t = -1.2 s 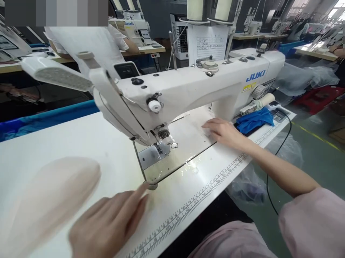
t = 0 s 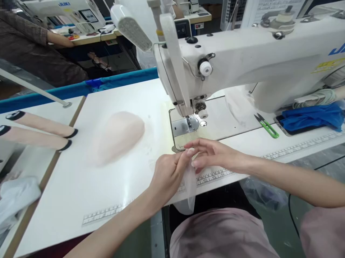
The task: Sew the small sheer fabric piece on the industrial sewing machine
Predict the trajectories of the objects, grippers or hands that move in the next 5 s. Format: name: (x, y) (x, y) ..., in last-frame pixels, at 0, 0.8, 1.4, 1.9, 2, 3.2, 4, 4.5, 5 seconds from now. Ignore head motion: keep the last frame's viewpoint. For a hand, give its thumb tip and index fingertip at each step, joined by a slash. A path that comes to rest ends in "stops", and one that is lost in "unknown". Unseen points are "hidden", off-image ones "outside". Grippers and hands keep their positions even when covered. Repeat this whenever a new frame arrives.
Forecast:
small sheer fabric piece: (188, 181) (180, 172) (197, 174) (201, 166) (202, 165) (190, 153) (193, 152) (196, 148) (197, 150)
left hand: (191, 149)/(184, 175) (182, 147)/(183, 151) (197, 154)/(199, 140) (201, 149)/(195, 152) (199, 147)/(194, 152) (187, 143)/(186, 148) (189, 143)/(188, 147) (190, 146)/(193, 141) (194, 149)/(195, 140)
right hand: (191, 163)/(184, 148) (194, 148)/(186, 150) (202, 164)/(206, 170) (207, 158)/(205, 154) (205, 152)/(202, 146) (195, 143)/(190, 143) (194, 137)/(194, 140) (196, 133)/(193, 136) (194, 134)/(189, 131)

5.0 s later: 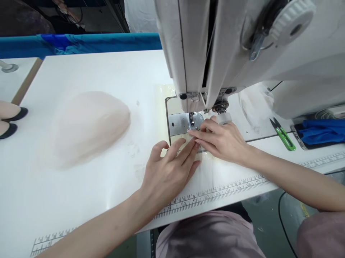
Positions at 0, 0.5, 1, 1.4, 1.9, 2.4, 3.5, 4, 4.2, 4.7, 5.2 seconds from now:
small sheer fabric piece: (201, 158) (201, 156) (201, 153) (201, 151) (201, 152) (199, 148) (199, 143) (198, 143) (197, 144) (197, 142) (195, 134)
left hand: (197, 156)/(199, 145) (197, 155)/(201, 144) (196, 155)/(200, 144) (196, 155)/(200, 145) (196, 155)/(202, 145) (193, 146)/(199, 134) (193, 143)/(196, 130) (192, 143)/(193, 130) (192, 159)/(191, 142) (194, 145)/(193, 140) (196, 137)/(186, 152)
right hand: (198, 137)/(192, 131) (205, 126)/(205, 122) (194, 128)/(197, 132) (195, 128)/(197, 130) (213, 106)/(213, 113) (208, 131)/(198, 127) (210, 128)/(202, 123) (213, 126)/(207, 126) (209, 149)/(206, 145) (204, 152)/(202, 141) (206, 130)/(201, 134)

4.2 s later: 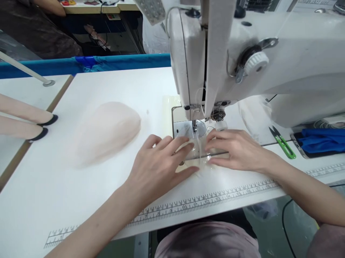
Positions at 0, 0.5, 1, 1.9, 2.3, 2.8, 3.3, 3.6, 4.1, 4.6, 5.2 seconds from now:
small sheer fabric piece: (199, 149) (199, 147) (197, 139) (197, 140) (197, 137) (196, 136) (198, 132) (198, 131) (197, 136) stops
left hand: (195, 162)/(194, 146) (196, 149)/(195, 145) (198, 142)/(189, 156) (193, 155)/(200, 148) (191, 144)/(197, 138) (190, 141)/(190, 140) (194, 135)/(197, 136) (195, 136)/(195, 140) (194, 142)/(196, 144) (190, 151)/(200, 145) (190, 145)/(199, 139)
right hand: (210, 154)/(207, 150) (206, 156)/(204, 146) (208, 136)/(204, 140) (208, 144)/(204, 150) (205, 134)/(202, 139) (205, 135)/(200, 135) (207, 128)/(203, 130) (206, 129)/(204, 130) (207, 136)/(203, 140) (209, 144)/(204, 150) (209, 138)/(202, 143)

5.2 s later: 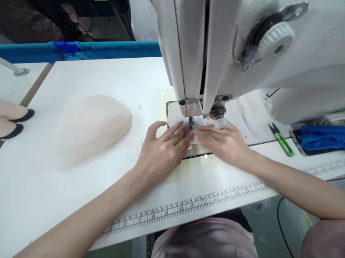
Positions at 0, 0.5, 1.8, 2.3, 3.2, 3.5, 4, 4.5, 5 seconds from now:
small sheer fabric piece: (194, 134) (193, 132) (191, 128) (193, 135) (195, 136) (194, 136) (194, 135) (194, 140) (195, 141)
left hand: (186, 143)/(196, 137) (185, 142)/(195, 136) (188, 137)/(189, 123) (185, 138)/(190, 136) (194, 151)/(196, 135) (194, 150)/(196, 135) (197, 159)/(198, 141) (195, 158)/(196, 148) (191, 158)/(196, 148)
right hand: (207, 136)/(199, 141) (204, 138)/(196, 139) (207, 134)/(197, 132) (202, 144)/(195, 140) (202, 135)/(196, 131) (202, 135)/(197, 130) (203, 138)/(197, 134) (205, 146)/(201, 147) (203, 148)/(200, 153)

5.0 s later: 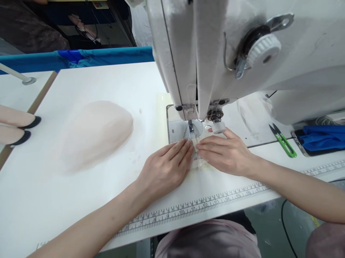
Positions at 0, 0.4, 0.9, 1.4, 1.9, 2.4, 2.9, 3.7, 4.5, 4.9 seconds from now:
small sheer fabric piece: (195, 144) (194, 140) (193, 138) (192, 134) (191, 131) (190, 129) (184, 150) (196, 154) (197, 162) (197, 164)
left hand: (191, 161)/(196, 150) (190, 156)/(194, 146) (188, 156)/(194, 146) (191, 152)/(192, 141) (191, 150)/(190, 139) (191, 142)/(189, 129) (203, 182)/(198, 169) (190, 143)/(189, 152) (192, 154)/(188, 152) (186, 155)/(191, 156)
right hand: (203, 151)/(201, 156) (202, 149)/(199, 152) (202, 146)/(198, 147) (201, 142)/(196, 141) (200, 141)/(196, 137) (200, 139)/(196, 132) (201, 153)/(186, 151) (201, 154)/(194, 147) (201, 151)/(200, 152) (203, 153)/(198, 147)

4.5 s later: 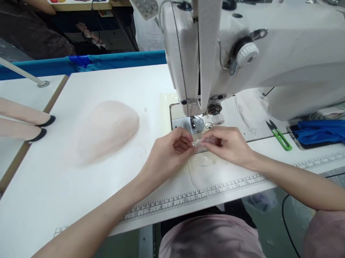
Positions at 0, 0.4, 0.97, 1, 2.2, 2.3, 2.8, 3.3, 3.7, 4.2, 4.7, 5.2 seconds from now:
small sheer fabric piece: (199, 153) (199, 155) (199, 154) (199, 154) (201, 162) (202, 163) (202, 154) (203, 148) (201, 145) (201, 144) (200, 142) (199, 141)
left hand: (194, 147)/(191, 144) (188, 147)/(193, 147) (189, 147)/(193, 147) (189, 147)/(193, 147) (195, 148)/(199, 147) (197, 150)/(200, 153) (195, 146)/(195, 143) (192, 147)/(199, 144) (193, 147)/(198, 139) (193, 144)/(198, 135) (194, 142)/(197, 134) (192, 142)/(196, 133)
right hand: (202, 144)/(201, 144) (204, 145)/(200, 140) (205, 146)/(200, 140) (205, 146)/(200, 141) (209, 152)/(206, 156) (210, 154)/(209, 158) (203, 138)/(200, 142) (206, 130)/(202, 131) (200, 136)/(200, 128) (200, 134)/(199, 126) (201, 133)/(199, 124) (204, 143)/(203, 136)

